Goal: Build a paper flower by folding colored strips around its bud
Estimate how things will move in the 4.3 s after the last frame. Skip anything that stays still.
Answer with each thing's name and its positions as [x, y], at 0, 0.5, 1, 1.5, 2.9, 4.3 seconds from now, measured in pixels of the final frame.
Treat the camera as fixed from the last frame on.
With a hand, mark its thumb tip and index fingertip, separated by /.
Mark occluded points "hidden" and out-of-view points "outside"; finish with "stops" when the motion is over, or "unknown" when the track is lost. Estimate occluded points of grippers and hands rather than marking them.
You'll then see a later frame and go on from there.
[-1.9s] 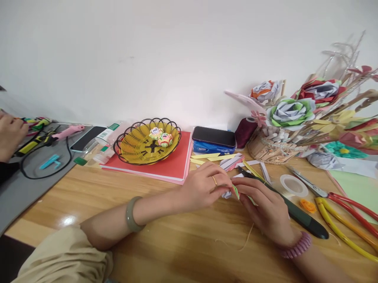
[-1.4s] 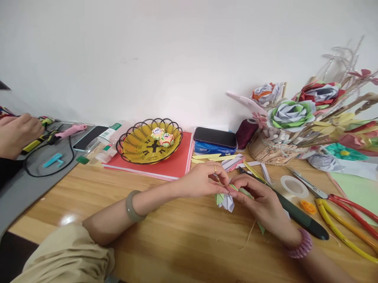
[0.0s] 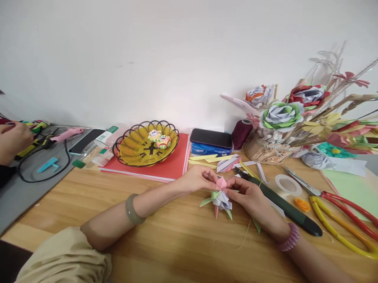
pink, green and white folded paper flower: [220, 197] [220, 198] [220, 199] [220, 197] [226, 181] [220, 178]
left hand: [225, 192]/[218, 183] [223, 193]/[219, 185] [219, 189]/[216, 186] [219, 187]/[218, 189] [219, 180]/[228, 183] [221, 176]/[219, 175]
right hand: [221, 188]/[222, 191] [220, 189]/[222, 190] [221, 190]/[221, 192] [225, 189]/[222, 187] [228, 183]/[230, 184] [228, 181]/[227, 188]

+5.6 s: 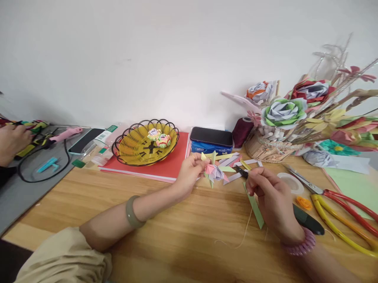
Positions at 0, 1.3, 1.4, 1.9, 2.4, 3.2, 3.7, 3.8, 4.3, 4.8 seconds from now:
pink, green and white folded paper flower: [213, 171] [222, 191] [223, 191] [225, 191] [223, 199] [222, 202] [220, 199] [220, 198] [222, 198] [225, 198]
left hand: [214, 160]/[208, 163] [227, 183]/[225, 176] [227, 184]/[225, 177] [227, 183]/[228, 185] [232, 190]/[224, 182] [231, 193]/[223, 189] [227, 190]/[221, 185] [228, 190]/[221, 184] [220, 187]/[219, 188] [232, 183]/[229, 181]
right hand: [247, 172]/[249, 179] [233, 185]/[227, 178] [234, 186]/[229, 178] [234, 188]/[230, 184] [229, 188]/[229, 189] [226, 188]/[228, 193] [225, 189]/[227, 191] [224, 188]/[226, 191] [226, 189]/[226, 193] [235, 191]/[228, 190]

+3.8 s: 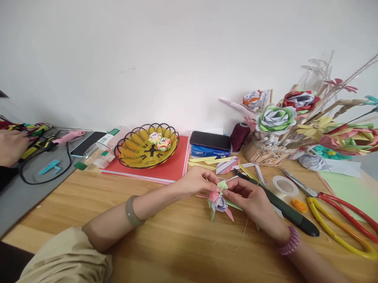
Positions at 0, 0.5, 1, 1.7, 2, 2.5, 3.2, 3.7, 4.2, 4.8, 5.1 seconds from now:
pink, green and white folded paper flower: [219, 200] [221, 200] [224, 200] [224, 181] [224, 182] [225, 179] [224, 179] [226, 187] [226, 186] [227, 188] [226, 192]
left hand: [226, 192]/[219, 187] [219, 190]/[218, 191] [230, 185]/[227, 184] [220, 183]/[223, 185] [220, 180]/[219, 181] [221, 179]/[220, 178] [222, 180]/[217, 182] [224, 184]/[226, 184] [225, 183]/[222, 184] [225, 180]/[216, 178] [223, 185]/[216, 181]
right hand: [222, 190]/[224, 193] [225, 191]/[225, 195] [233, 193]/[226, 192] [228, 186]/[226, 192] [229, 185]/[231, 195] [228, 184]/[230, 189] [230, 183]/[233, 195] [227, 190]/[227, 185] [228, 191]/[230, 190] [239, 175]/[238, 173] [233, 179]/[231, 174]

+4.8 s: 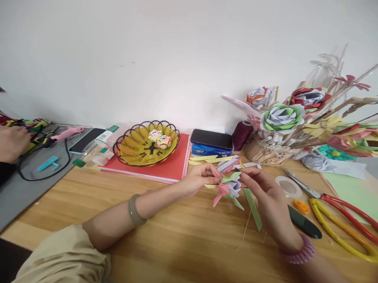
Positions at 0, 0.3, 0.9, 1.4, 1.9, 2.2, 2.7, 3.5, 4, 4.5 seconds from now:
pink, green and white folded paper flower: [229, 188] [227, 192] [226, 193] [227, 191] [227, 190] [226, 190] [226, 192] [225, 192] [224, 202] [223, 201]
left hand: [227, 180]/[217, 177] [224, 185]/[217, 181] [231, 189]/[231, 182] [228, 187]/[233, 179] [227, 187]/[234, 181] [227, 186]/[232, 180] [229, 189]/[226, 185] [230, 191]/[225, 188] [231, 191]/[221, 187] [227, 198]/[221, 187]
right hand: [241, 175]/[240, 172] [235, 179]/[233, 173] [233, 188]/[230, 179] [235, 192]/[228, 185] [234, 193]/[228, 183] [235, 193]/[230, 185] [235, 193]/[234, 194] [231, 194]/[230, 192] [227, 189]/[225, 190] [224, 190]/[225, 191]

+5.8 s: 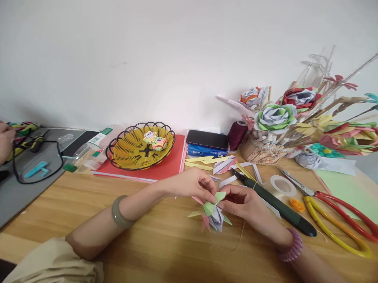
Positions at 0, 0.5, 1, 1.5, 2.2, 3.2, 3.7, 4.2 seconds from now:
pink, green and white folded paper flower: [214, 212] [216, 211] [217, 207] [217, 202] [218, 185] [218, 179] stops
left hand: [217, 204]/[214, 199] [217, 204]/[216, 200] [218, 200]/[216, 195] [218, 194]/[216, 192] [213, 182]/[213, 189] [224, 179]/[223, 176] [219, 171]/[213, 170] [216, 167]/[211, 168]
right hand: [216, 204]/[217, 204] [217, 201]/[218, 201] [217, 199]/[219, 197] [218, 193]/[219, 195] [233, 186]/[234, 194] [225, 184]/[227, 191] [223, 188]/[229, 194] [227, 187]/[231, 196]

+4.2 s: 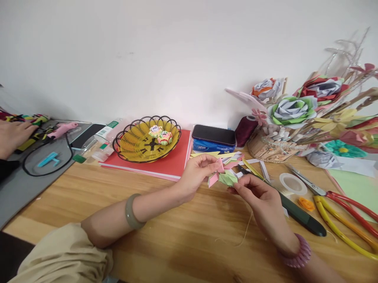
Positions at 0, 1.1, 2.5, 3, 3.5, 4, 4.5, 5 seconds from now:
pink, green and white folded paper flower: [223, 175] [230, 188] [234, 186] [232, 186] [232, 185] [232, 187] [232, 183] [230, 195]
left hand: [224, 162]/[219, 163] [235, 187]/[232, 180] [230, 185]/[232, 186] [230, 186]/[229, 186] [227, 183]/[227, 190] [231, 188]/[234, 190] [230, 188]/[230, 191] [233, 189]/[228, 184]
right hand: [235, 183]/[238, 192] [240, 180]/[233, 177] [241, 191]/[232, 183] [239, 189]/[233, 183] [239, 190]/[236, 188] [241, 194]/[235, 193] [240, 192]/[236, 194] [233, 192]/[237, 188]

